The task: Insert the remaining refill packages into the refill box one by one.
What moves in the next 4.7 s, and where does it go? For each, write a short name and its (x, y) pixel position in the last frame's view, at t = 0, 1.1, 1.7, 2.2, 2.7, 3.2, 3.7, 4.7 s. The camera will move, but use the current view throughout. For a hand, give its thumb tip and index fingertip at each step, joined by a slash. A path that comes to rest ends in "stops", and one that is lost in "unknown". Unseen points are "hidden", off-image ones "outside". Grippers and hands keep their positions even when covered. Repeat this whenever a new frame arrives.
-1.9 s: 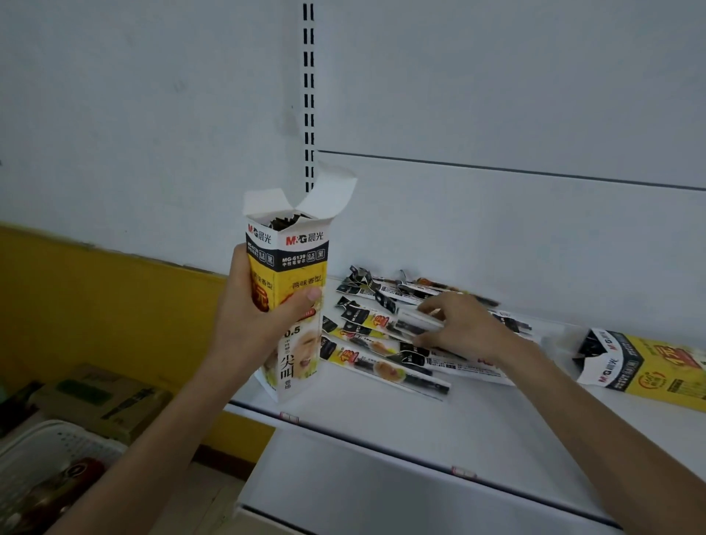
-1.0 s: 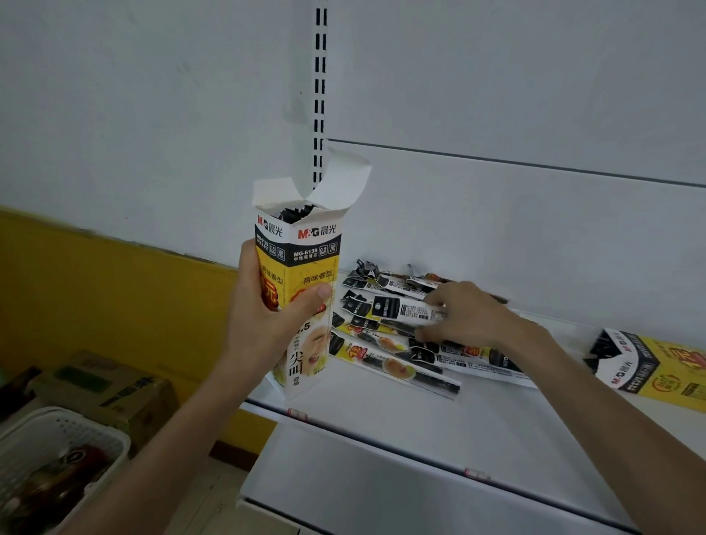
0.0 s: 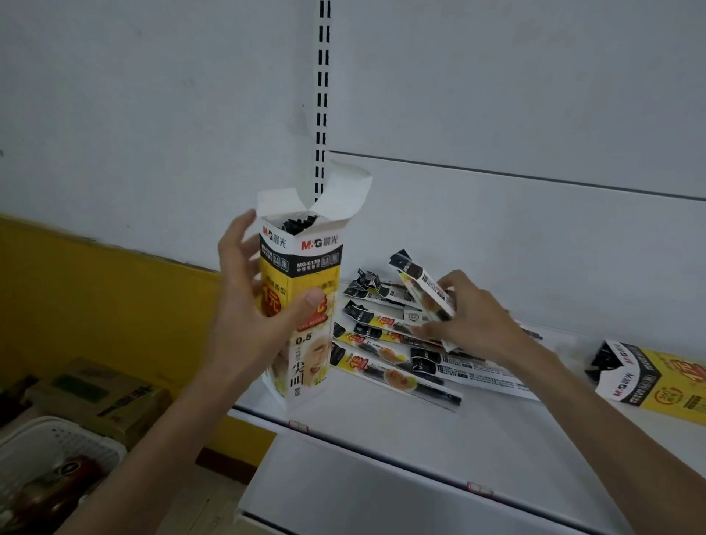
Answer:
yellow and white refill box: (298, 309) (307, 312) (312, 326) (310, 326) (315, 312) (324, 309) (341, 306) (323, 294)
pair of pen refill packages: (432, 298) (376, 59) (350, 152) (355, 203) (338, 211) (359, 230) (369, 232) hidden
left hand: (325, 289)/(263, 207) (337, 277)/(346, 243) (334, 298)/(356, 255) (331, 285)/(347, 243) (350, 312)/(295, 196) (364, 319)/(348, 215) (383, 326)/(361, 226) (364, 275)/(329, 220)
right hand: (413, 328)/(428, 291) (326, 131)/(345, 114) (310, 227)/(305, 192) (333, 224)/(332, 201) (346, 215)/(333, 180) (360, 189)/(351, 231) (377, 217)/(375, 222) (446, 258)/(444, 276)

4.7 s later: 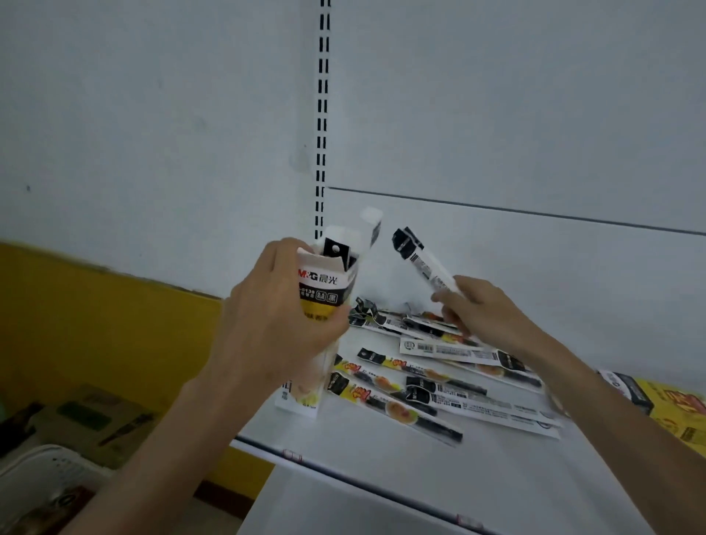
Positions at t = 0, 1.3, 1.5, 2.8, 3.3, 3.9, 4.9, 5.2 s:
yellow and white refill box: (314, 325) (346, 350) (338, 341) (353, 339) (352, 318) (331, 314) (350, 320) (347, 324)
pair of pen refill packages: (441, 282) (429, 289) (438, 265) (390, 304) hidden hidden hidden hidden
pair of pen refill packages: hidden hidden hidden hidden (484, 408) (475, 388) (458, 348) (466, 304)
left hand: (353, 307)/(321, 256) (367, 374)/(362, 338) (360, 363)/(345, 325) (385, 363)/(365, 306) (370, 340)/(363, 276) (349, 334)/(334, 241) (358, 352)/(358, 318) (348, 350)/(359, 314)
right hand: (436, 289)/(434, 305) (376, 321)/(371, 306) (382, 301)/(381, 285) (386, 301)/(365, 300) (426, 286)/(379, 279) (457, 390)/(446, 385) (452, 334)/(452, 350) (462, 280)/(440, 293)

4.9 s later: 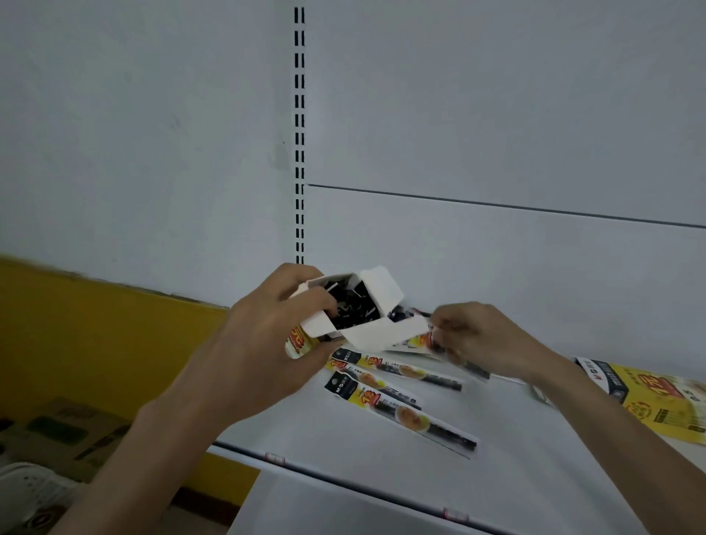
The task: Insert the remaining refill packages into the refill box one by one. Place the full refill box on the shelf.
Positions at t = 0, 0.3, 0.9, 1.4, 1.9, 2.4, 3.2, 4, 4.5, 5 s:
yellow and white refill box: (331, 318) (328, 322) (332, 324) (340, 316) (334, 316) (340, 316) (334, 324) (326, 304) (520, 317) outside
pair of pen refill packages: (441, 342) (448, 298) (434, 286) (423, 222) (460, 196) (399, 240) (373, 278) (365, 290) hidden hidden
left hand: (340, 351)/(339, 315) (330, 349)/(340, 311) (338, 345)/(340, 284) (334, 340)/(339, 292) (328, 346)/(343, 312) (323, 352)/(342, 324) (362, 352)/(353, 271) (364, 325)/(335, 261) (551, 267)/(468, 249) (668, 489)/(645, 413)
right hand: (435, 329)/(436, 345) (443, 274)/(422, 288) (417, 266)/(404, 263) (415, 222)/(412, 206) (456, 204)/(458, 188) (394, 255)/(381, 247) (366, 280)/(354, 280) (377, 286)/(339, 297) (512, 406)/(551, 319) outside/(698, 450)

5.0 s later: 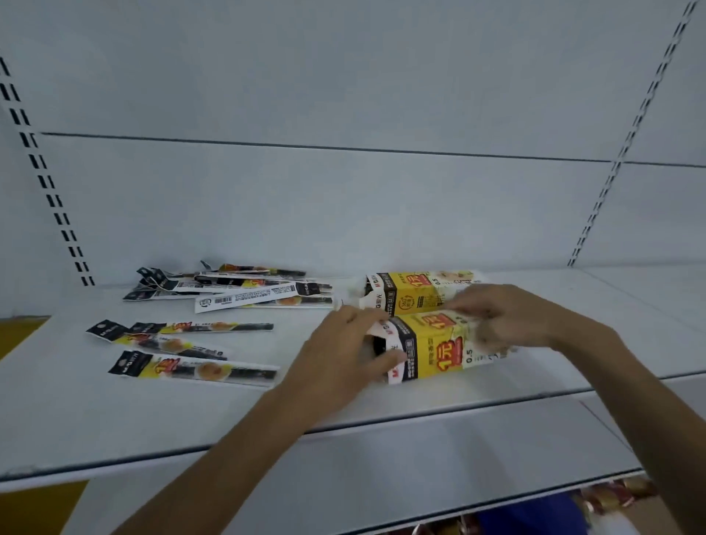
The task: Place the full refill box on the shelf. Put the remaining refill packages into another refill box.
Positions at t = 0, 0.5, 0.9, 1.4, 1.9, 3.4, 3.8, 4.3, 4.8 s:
yellow and white refill box: (439, 342) (439, 319) (415, 289) (413, 291) (413, 291) (413, 291) (413, 291) hidden hidden
yellow and white refill box: (424, 291) (426, 281) (409, 261) (407, 265) (407, 265) (407, 265) (407, 265) hidden hidden
pair of pen refill packages: (182, 362) (182, 362) (182, 362) (185, 366) (93, 364) (287, 302) (627, 366) outside outside
pair of pen refill packages: hidden hidden (215, 324) (212, 325) (238, 296) (395, 285) outside outside outside
left hand: (406, 351)/(395, 301) (421, 329)/(386, 280) (363, 304)/(353, 264) (191, 354)/(199, 340) (137, 326)/(93, 325) (302, 321)/(293, 297) (620, 370)/(631, 333) outside outside
right hand: (475, 337)/(431, 318) (465, 283)/(462, 273) (446, 257)/(446, 259) (221, 325)/(225, 317) (247, 301)/(244, 295) (387, 290)/(413, 299) outside outside outside

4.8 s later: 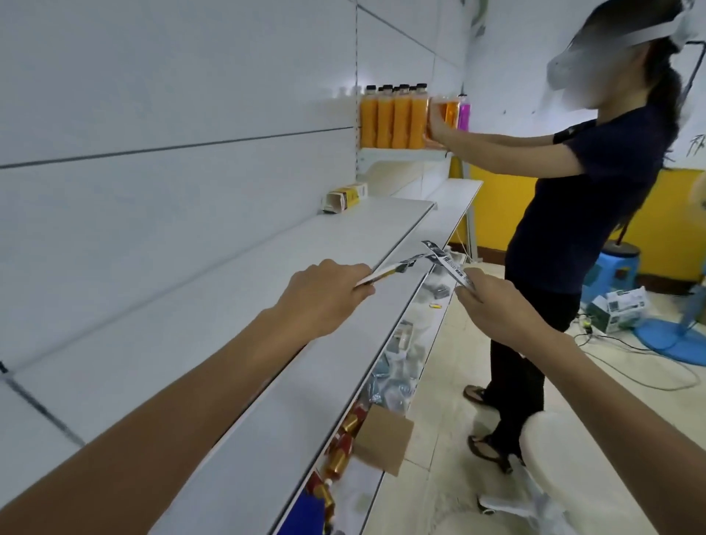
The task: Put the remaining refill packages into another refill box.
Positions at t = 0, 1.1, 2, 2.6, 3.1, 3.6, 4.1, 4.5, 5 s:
yellow and white refill box with red-printed flap: (346, 197) (346, 197) (338, 205) (365, 180) (377, 173) (369, 179) (379, 174) (384, 174) (370, 179)
pair of pen refill packages: (373, 277) (382, 180) (327, 190) (359, 145) (362, 143) (355, 148) (402, 89) (401, 104) hidden
pair of pen refill packages: (457, 274) (421, 179) (347, 185) (378, 163) (400, 94) (387, 135) hidden hidden hidden
left hand: (371, 280)/(362, 286) (388, 179)/(382, 187) (338, 188)/(337, 201) (383, 148)/(367, 142) (389, 147)/(369, 141) (376, 150)/(364, 145) (388, 151)/(378, 138) (395, 151)/(381, 136) (383, 151)/(369, 144)
right hand: (458, 285)/(468, 298) (428, 184)/(429, 188) (356, 200)/(344, 192) (373, 183)/(360, 172) (386, 93)/(385, 102) (380, 122)/(376, 135) (399, 82)/(400, 90) (403, 100)/(396, 109) (386, 179)/(364, 163)

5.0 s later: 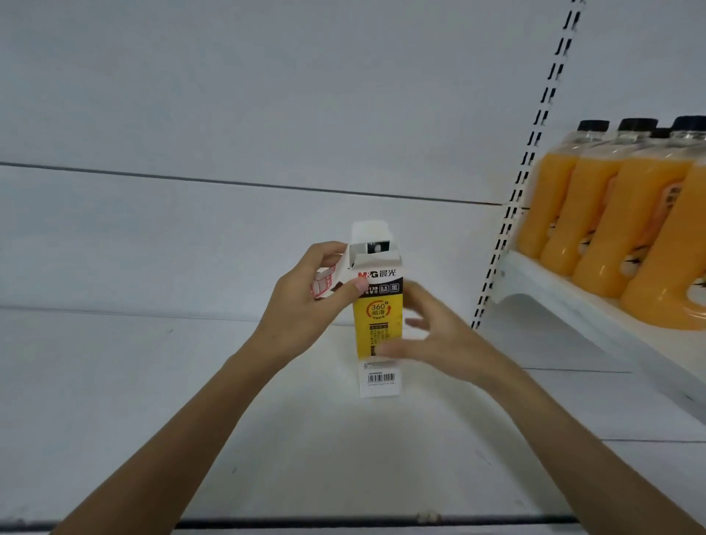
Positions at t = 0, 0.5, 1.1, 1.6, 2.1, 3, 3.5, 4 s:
yellow and white refill box with red-printed flap: (378, 322) (213, 309) outside outside outside outside outside outside
left hand: (369, 279)/(358, 247) (109, 358)/(98, 327) outside unknown
right hand: (369, 348)/(374, 282) (195, 336)/(209, 284) outside unknown

